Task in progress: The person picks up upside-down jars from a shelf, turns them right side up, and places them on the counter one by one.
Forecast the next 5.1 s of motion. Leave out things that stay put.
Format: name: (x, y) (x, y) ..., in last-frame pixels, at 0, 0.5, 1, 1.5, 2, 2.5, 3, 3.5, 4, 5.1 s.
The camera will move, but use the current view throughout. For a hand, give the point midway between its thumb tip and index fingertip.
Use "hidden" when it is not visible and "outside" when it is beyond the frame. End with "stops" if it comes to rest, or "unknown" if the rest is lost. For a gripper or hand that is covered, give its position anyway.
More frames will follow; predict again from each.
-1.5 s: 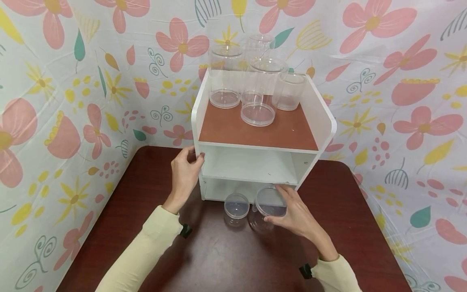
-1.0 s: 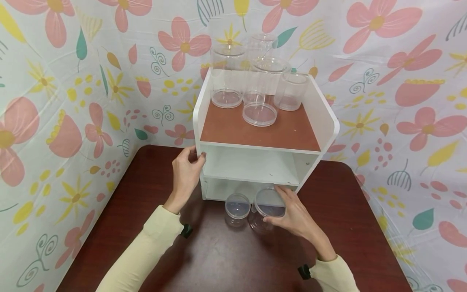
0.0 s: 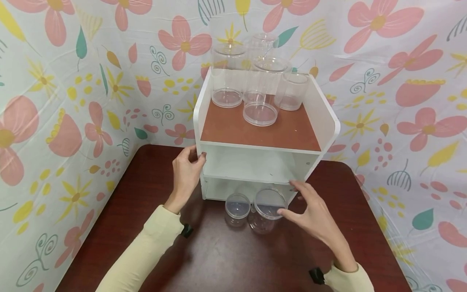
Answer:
tall clear plastic jar with lid: (264, 92) (264, 92) (264, 92) (264, 92) (264, 92) (264, 92) (265, 91) (269, 91) (278, 101) (306, 138)
right hand: (292, 196) (317, 158) (317, 122) (301, 97) (292, 80) (280, 73) (279, 70) (284, 69) (298, 78) (336, 121)

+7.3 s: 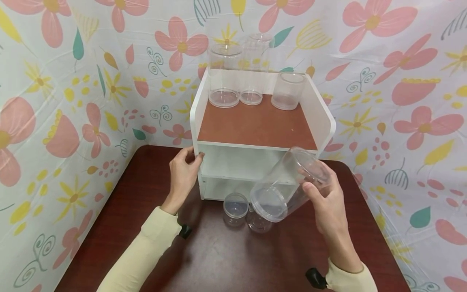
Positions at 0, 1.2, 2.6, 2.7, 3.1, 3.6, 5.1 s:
tall clear plastic jar with lid: (290, 185) (278, 191) (265, 196) (264, 196) (260, 194) (243, 195) (208, 191)
left hand: (209, 151) (228, 185) (250, 209) (250, 209) (247, 208) (232, 205) (192, 191)
right hand: (316, 171) (305, 180) (292, 184) (292, 184) (291, 184) (313, 171) (316, 160)

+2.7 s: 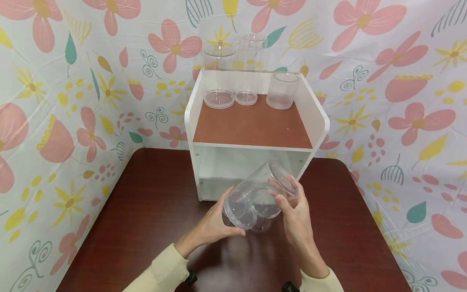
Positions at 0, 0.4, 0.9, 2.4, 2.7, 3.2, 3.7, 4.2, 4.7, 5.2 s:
tall clear plastic jar with lid: (260, 195) (256, 193) (239, 195) (204, 191) (193, 193) (189, 197) (195, 205) (199, 205) (203, 204) (205, 204)
left hand: (247, 209) (244, 208) (228, 205) (188, 192) (185, 190) (188, 191) (198, 194) (204, 196) (210, 196) (213, 195)
right hand: (287, 183) (287, 183) (308, 169) (311, 158) stops

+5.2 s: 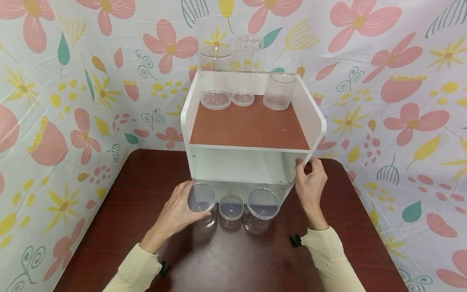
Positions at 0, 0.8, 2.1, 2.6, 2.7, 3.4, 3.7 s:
left hand: (210, 197) (211, 198) (192, 172) (178, 125) (176, 110) (199, 61) (203, 56)

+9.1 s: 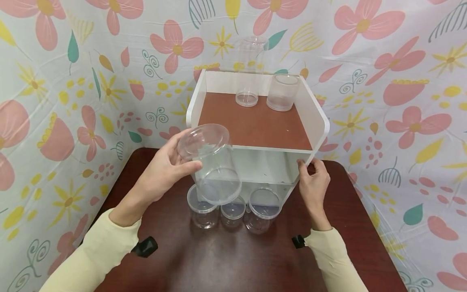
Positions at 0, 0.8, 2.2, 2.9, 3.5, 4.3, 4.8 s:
tall clear plastic jar with lid: (212, 164) (217, 173) (233, 182) (241, 185) (250, 191) (269, 190) (285, 187)
left hand: (206, 146) (211, 156) (220, 167) (223, 172) (217, 171) (198, 158) (204, 150)
right hand: (309, 160) (311, 161) (272, 197) (267, 202) (274, 203) (300, 195) (319, 188)

